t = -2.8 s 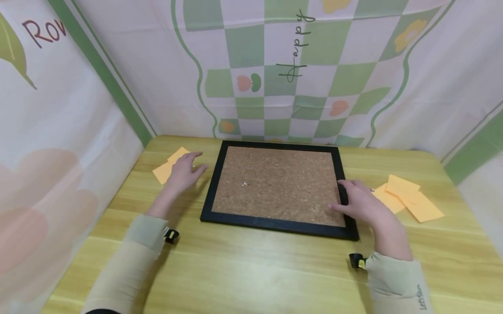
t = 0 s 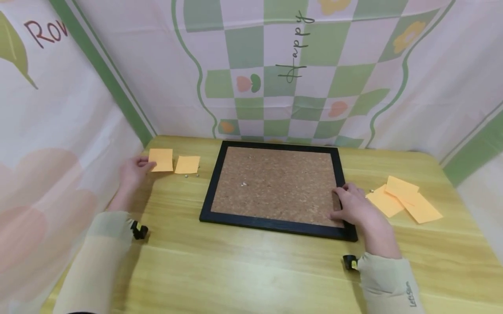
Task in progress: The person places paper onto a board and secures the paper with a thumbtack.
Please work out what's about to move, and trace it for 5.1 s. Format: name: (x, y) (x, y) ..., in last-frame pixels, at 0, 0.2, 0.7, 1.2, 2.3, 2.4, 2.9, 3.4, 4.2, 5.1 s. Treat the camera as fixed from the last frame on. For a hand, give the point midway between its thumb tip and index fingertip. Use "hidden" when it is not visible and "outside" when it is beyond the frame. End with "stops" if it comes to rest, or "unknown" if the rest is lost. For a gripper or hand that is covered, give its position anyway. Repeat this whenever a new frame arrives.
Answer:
orange square paper note: (161, 160) (161, 155) (173, 148) (187, 147) (205, 146) (208, 150) (213, 148) (224, 149) (230, 150) (236, 151)
left hand: (164, 161) (165, 155) (177, 151) (191, 149) (212, 151) (213, 150) (218, 152) (226, 151) (232, 146) (240, 144)

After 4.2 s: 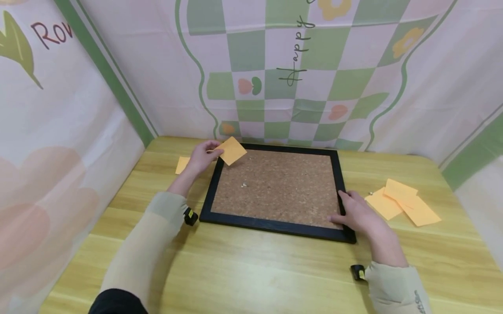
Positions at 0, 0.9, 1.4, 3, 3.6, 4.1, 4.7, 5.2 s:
orange square paper note: (230, 151) (237, 153) (237, 155) stops
left hand: (233, 148) (240, 145) (241, 146) (243, 149) (244, 151) (245, 154) (244, 161) (244, 164)

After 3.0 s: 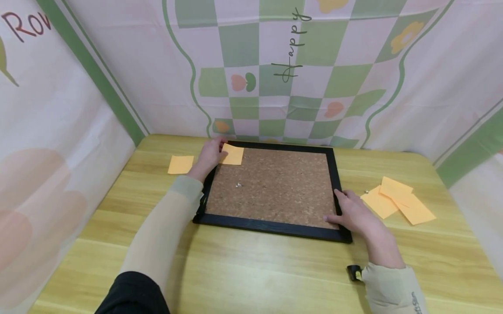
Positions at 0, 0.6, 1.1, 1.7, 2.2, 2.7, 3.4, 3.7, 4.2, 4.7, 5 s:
small metal thumbtack: hidden hidden hidden hidden hidden hidden hidden (359, 196) (359, 197) (347, 190) (333, 185)
left hand: (237, 147) (238, 149) (239, 152) (239, 159) stops

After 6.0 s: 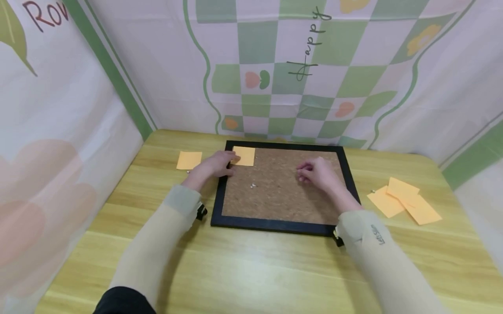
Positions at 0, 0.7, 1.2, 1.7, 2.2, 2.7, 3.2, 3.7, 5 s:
small metal thumbtack: (297, 171) (259, 161) (253, 159) (248, 156) (245, 154) stops
right hand: (308, 171) (271, 161) (264, 158) (259, 153) (257, 153) (256, 154) (256, 154) (256, 155) (261, 153)

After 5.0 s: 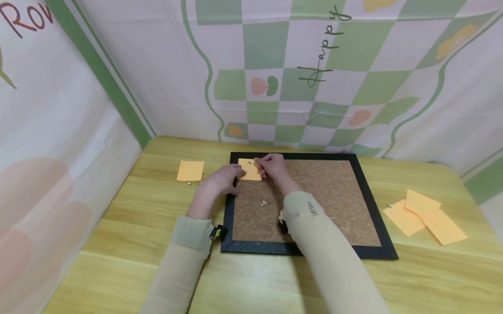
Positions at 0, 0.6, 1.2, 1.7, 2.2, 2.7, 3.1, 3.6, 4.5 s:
left hand: (253, 183) (254, 184) (254, 183) (254, 183) (253, 182) (257, 174) (253, 172) (204, 161) (191, 175)
right hand: (268, 162) (286, 170) (317, 183) (352, 203) (371, 214) (369, 218) stops

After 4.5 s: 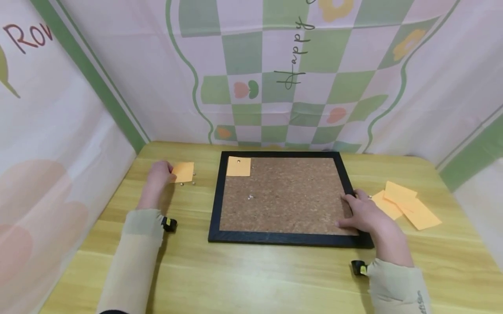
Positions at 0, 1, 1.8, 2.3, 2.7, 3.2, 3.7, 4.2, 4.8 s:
orange square paper note: (183, 172) (199, 156) (225, 173) (234, 181) (238, 186) stops
left hand: (183, 176) (200, 151) (230, 163) (241, 169) (243, 174) (243, 175) (244, 177) stops

